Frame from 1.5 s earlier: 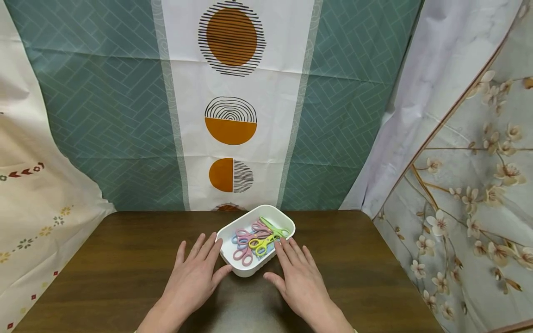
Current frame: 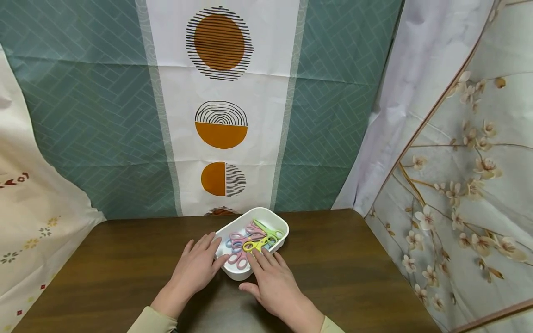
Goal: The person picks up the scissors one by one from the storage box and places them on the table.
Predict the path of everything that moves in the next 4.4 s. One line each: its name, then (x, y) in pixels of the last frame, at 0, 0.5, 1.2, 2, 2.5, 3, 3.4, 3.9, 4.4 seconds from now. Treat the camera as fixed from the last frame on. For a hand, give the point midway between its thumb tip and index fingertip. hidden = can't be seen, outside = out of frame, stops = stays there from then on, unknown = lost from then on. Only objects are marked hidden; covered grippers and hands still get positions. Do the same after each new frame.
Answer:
left hand: (220, 249) (220, 255) (224, 265) (229, 267) (227, 263) (230, 266) (232, 270) (234, 270) (237, 272)
right hand: (242, 269) (245, 273) (254, 274) (265, 264) (267, 263) (269, 260) (272, 259) (272, 269) (273, 272)

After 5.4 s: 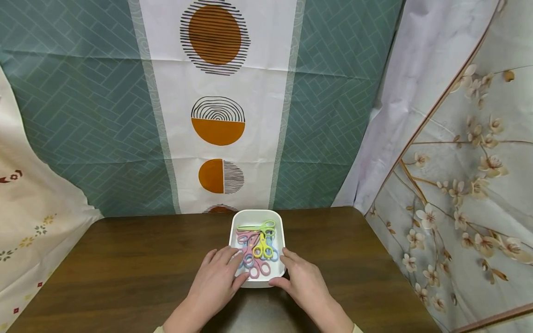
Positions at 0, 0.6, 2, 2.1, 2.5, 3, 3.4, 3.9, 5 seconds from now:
left hand: (243, 266) (250, 262) (253, 257) (252, 257) (249, 258) (251, 258) (252, 257) (253, 256) (248, 257)

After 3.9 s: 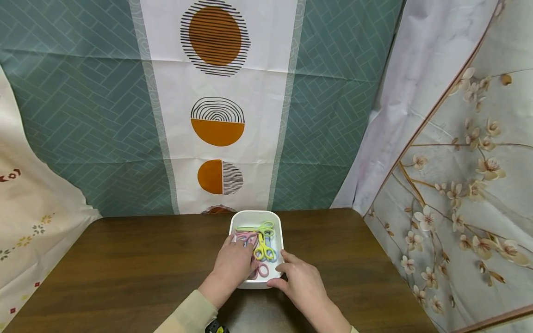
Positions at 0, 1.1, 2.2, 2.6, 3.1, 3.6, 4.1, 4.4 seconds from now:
pink scissors: (249, 247) (246, 246) (224, 242) (213, 243) (203, 246) (192, 252) (180, 250) (170, 249)
left hand: (251, 257) (247, 258) (224, 256) (214, 256) (204, 258) (192, 263) (181, 262) (172, 260)

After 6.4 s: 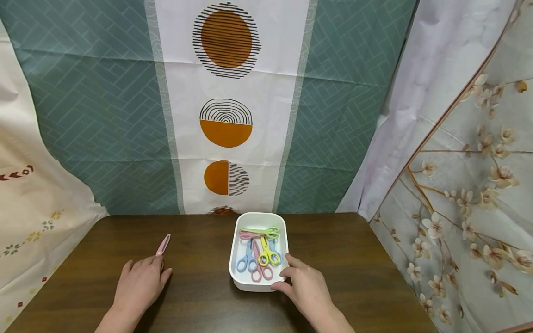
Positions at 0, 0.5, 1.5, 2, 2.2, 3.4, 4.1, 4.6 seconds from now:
pink scissors: (161, 250) (150, 249) (126, 246) (117, 242) (115, 241) (110, 240) (110, 239) (108, 244)
left hand: (163, 271) (154, 269) (129, 263) (122, 259) (120, 258) (115, 256) (122, 248) (146, 247)

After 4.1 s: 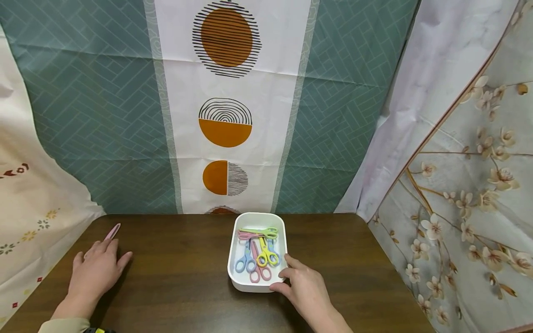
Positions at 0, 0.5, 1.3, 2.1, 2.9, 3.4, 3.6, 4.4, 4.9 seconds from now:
left hand: (119, 249) (143, 247) (182, 253) (215, 259) (241, 267) (252, 265) (252, 263) stops

